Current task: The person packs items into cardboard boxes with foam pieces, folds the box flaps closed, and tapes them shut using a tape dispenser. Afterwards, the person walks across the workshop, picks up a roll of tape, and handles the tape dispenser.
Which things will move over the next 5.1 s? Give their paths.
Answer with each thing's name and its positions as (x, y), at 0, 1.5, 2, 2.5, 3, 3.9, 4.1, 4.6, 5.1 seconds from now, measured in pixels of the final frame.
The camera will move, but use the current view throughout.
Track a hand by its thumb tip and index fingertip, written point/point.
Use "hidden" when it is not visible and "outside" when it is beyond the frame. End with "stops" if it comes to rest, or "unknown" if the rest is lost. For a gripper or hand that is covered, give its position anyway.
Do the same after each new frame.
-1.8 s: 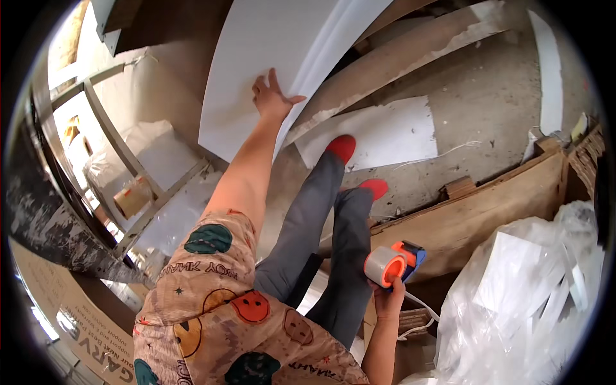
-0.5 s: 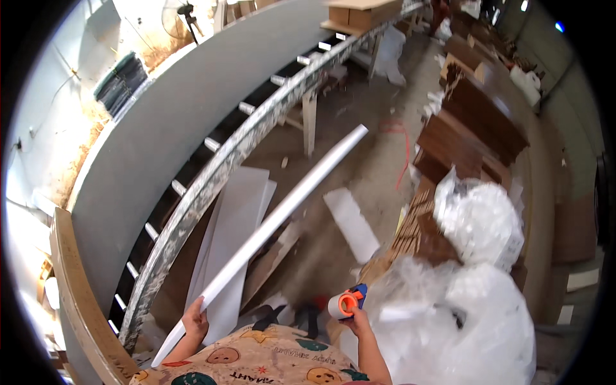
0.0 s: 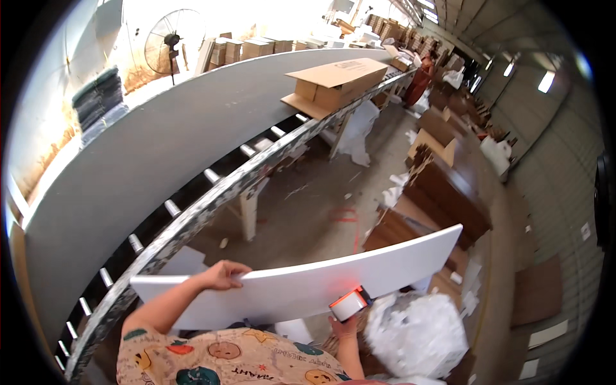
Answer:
orange and blue tape dispenser: (349, 303) (390, 81) (362, 69) (363, 72) (382, 101) (389, 96) (385, 86) (378, 74) (379, 71)
long white foam sheet: (303, 287) (325, 109) (309, 96) (329, 93) (347, 95) (364, 79) (363, 83) stops
long GARVEE cardboard box: (335, 85) (336, 53) (338, 75) (295, 119) (295, 119) (295, 119) (295, 119) (352, 76) (357, 72)
left hand: (241, 287)/(249, 273) (297, 48)/(297, 43) (305, 67)/(297, 68) (323, 90)/(309, 86) (309, 101)/(303, 99) (358, 79)/(353, 73) (357, 82)/(350, 76) (358, 82)/(353, 79) (365, 82)/(364, 82)
right hand: (328, 315)/(337, 302) (387, 84)/(385, 84) (361, 75)/(358, 76) (364, 73)/(359, 75) (385, 102)/(385, 103) (390, 98)/(388, 100) (385, 87)/(384, 89) (379, 74)/(378, 73) (369, 76)/(365, 76)

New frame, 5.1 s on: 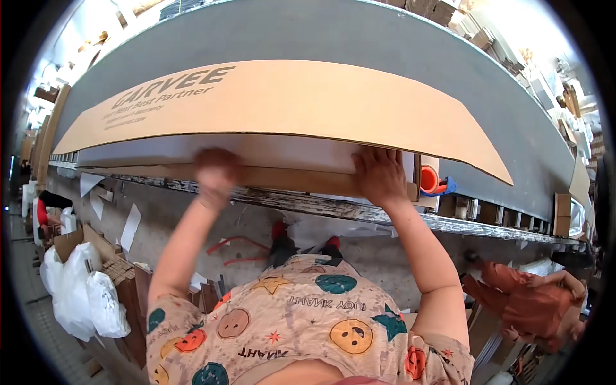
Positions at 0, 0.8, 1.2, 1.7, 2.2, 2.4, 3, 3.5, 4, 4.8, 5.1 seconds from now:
orange and blue tape dispenser: (434, 182) hidden hidden hidden hidden hidden (390, 198) (327, 162) (307, 177) (283, 211) (265, 235)
long GARVEE cardboard box: (279, 116) (218, 136) (220, 130) (245, 124) (257, 124) (251, 130) (222, 133) (191, 130) (194, 128) (181, 121) (154, 137)
left hand: (242, 170)/(234, 166) (265, 188)/(258, 181) (295, 190)/(289, 164) (276, 187)/(271, 166) (264, 192)/(282, 155) (263, 192)/(277, 157) (265, 186)/(277, 159) (268, 186)/(277, 167) (263, 188)/(276, 174) (289, 182)/(306, 134) (168, 173)/(155, 145)
right hand: (356, 160)/(361, 148) (323, 187)/(299, 155) (318, 111)/(320, 90) (296, 61)/(308, 48) (282, 64)/(292, 62) (289, 107)/(290, 100) (392, 194)/(392, 198) (299, 159)/(337, 141) (287, 181)/(317, 157) (272, 209)/(283, 190) (258, 239)/(271, 213)

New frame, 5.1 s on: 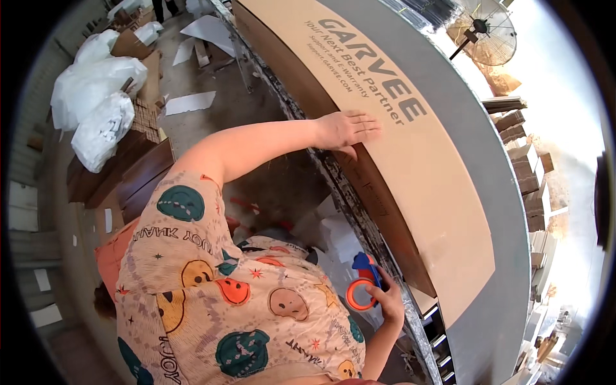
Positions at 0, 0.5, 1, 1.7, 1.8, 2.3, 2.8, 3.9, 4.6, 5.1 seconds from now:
orange and blue tape dispenser: (364, 283) (361, 234) (371, 141) (320, 176) (332, 139) (368, 67) (321, 18) stops
long GARVEE cardboard box: (385, 130) (378, 106) (357, 93) (355, 79) (348, 66) (306, 41) (298, 24) (289, 18) (292, 13) (306, 30)
left hand: (354, 160)/(381, 136) (360, 165)/(378, 145) (347, 158)/(368, 155) (376, 165)/(396, 158) (349, 144)/(369, 132) (278, 51)/(273, 29) (271, 43)/(271, 35) (256, 28)/(258, 20) (263, 36)/(276, 23) (257, 32)/(270, 19)
right hand: (369, 287)/(378, 271) (361, 251)/(380, 238) (376, 162)/(408, 172) (331, 188)/(342, 182) (351, 167)/(354, 147) (386, 81)/(386, 83) (291, 59)/(300, 36) (289, 63)/(295, 43) (291, 24)/(306, 16) (329, 9)/(336, 13)

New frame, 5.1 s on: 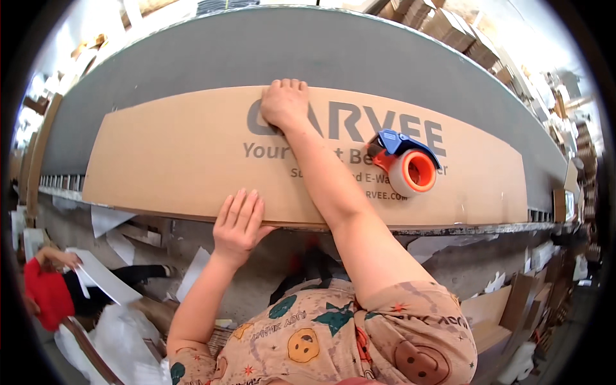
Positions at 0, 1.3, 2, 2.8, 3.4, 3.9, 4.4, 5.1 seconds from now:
orange and blue tape dispenser: (405, 164) (365, 240) (316, 252) (283, 237) (148, 244) (145, 231) (154, 236) (133, 239)
long GARVEE cardboard box: (308, 159) (243, 166) (246, 173) (177, 173) (133, 169) (120, 176) (146, 165) (111, 190)
left hand: (270, 226)/(263, 198) (263, 228)/(276, 210) (268, 233)/(281, 214) (154, 214)/(136, 185) (144, 212)/(137, 193) (126, 211)/(126, 197) (145, 203)/(136, 168) (113, 221)/(132, 239)
right hand: (270, 94)/(276, 90) (360, 247)/(375, 220) (309, 251)/(328, 236) (278, 245)/(288, 228) (133, 248)/(142, 220) (134, 239)/(138, 218) (140, 232)/(162, 225) (141, 258)/(126, 222)

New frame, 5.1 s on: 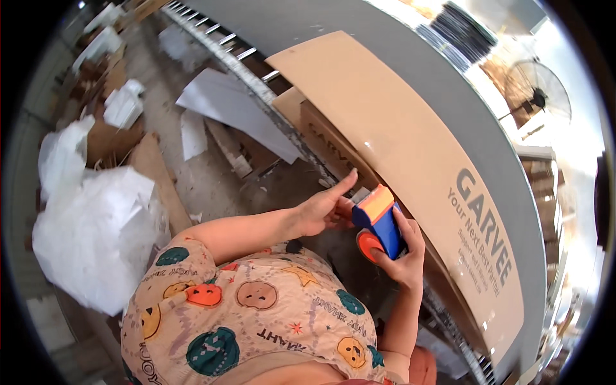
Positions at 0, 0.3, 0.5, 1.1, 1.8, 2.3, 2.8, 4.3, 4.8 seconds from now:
orange and blue tape dispenser: (377, 225) (365, 215) (386, 215) (347, 159) (460, 309) (472, 332) (467, 316) (512, 314) (490, 315)
long GARVEE cardboard box: (428, 188) (428, 188) (428, 188) (428, 188) (428, 210) (434, 215) (491, 296) (491, 296) (476, 253)
left hand: (353, 176)/(362, 216) (354, 184)/(354, 192) (330, 133)/(328, 136) (295, 99)/(273, 87) (269, 57)/(244, 48) (287, 67)/(260, 70) (458, 261)/(440, 244) (476, 337)/(488, 329) (458, 272)/(443, 270)
right hand: (375, 251)/(395, 209) (369, 247)/(377, 206) (384, 247)/(391, 205) (352, 184)/(353, 153) (448, 329)/(462, 306) (458, 349)/(474, 327) (464, 327)/(470, 315) (516, 292)/(512, 284) (514, 250)/(509, 247)

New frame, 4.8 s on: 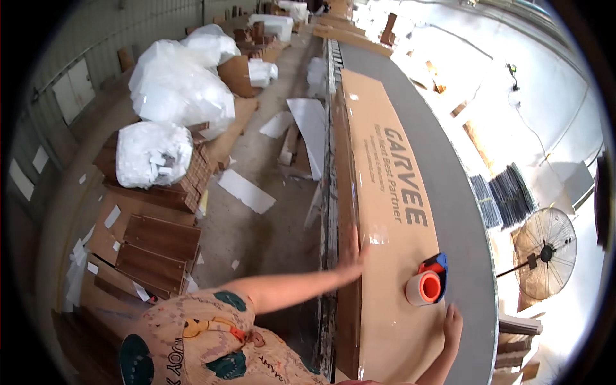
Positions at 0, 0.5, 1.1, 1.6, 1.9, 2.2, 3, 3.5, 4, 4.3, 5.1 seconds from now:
orange and blue tape dispenser: (427, 281) (427, 281) (427, 281) (427, 281) (427, 281) (427, 281) (412, 236) (378, 258) (343, 331) (345, 332) (391, 331)
long GARVEE cardboard box: (390, 212) (365, 227) (336, 298) (343, 315) (347, 301) (359, 281) (352, 233) (337, 236) (339, 235) (351, 232) (363, 219)
left hand: (369, 250)/(355, 227) (355, 289)/(333, 251) (312, 358)/(332, 314) (320, 331)/(333, 325) (324, 328)/(335, 322) (335, 339)/(343, 309) (336, 326)/(347, 294) (336, 317)/(342, 293) (332, 311)/(354, 288) (346, 310)/(365, 273) (360, 303)/(380, 274)
right hand: (449, 305)/(444, 310) (424, 339)/(423, 344) (365, 349)/(389, 323) (356, 353)/(370, 342) (308, 372)/(302, 369) (337, 343)/(333, 340) (398, 242)/(397, 244) (368, 252)/(375, 249) (327, 337)/(347, 326) (335, 323)/(348, 319) (410, 318)/(398, 317)

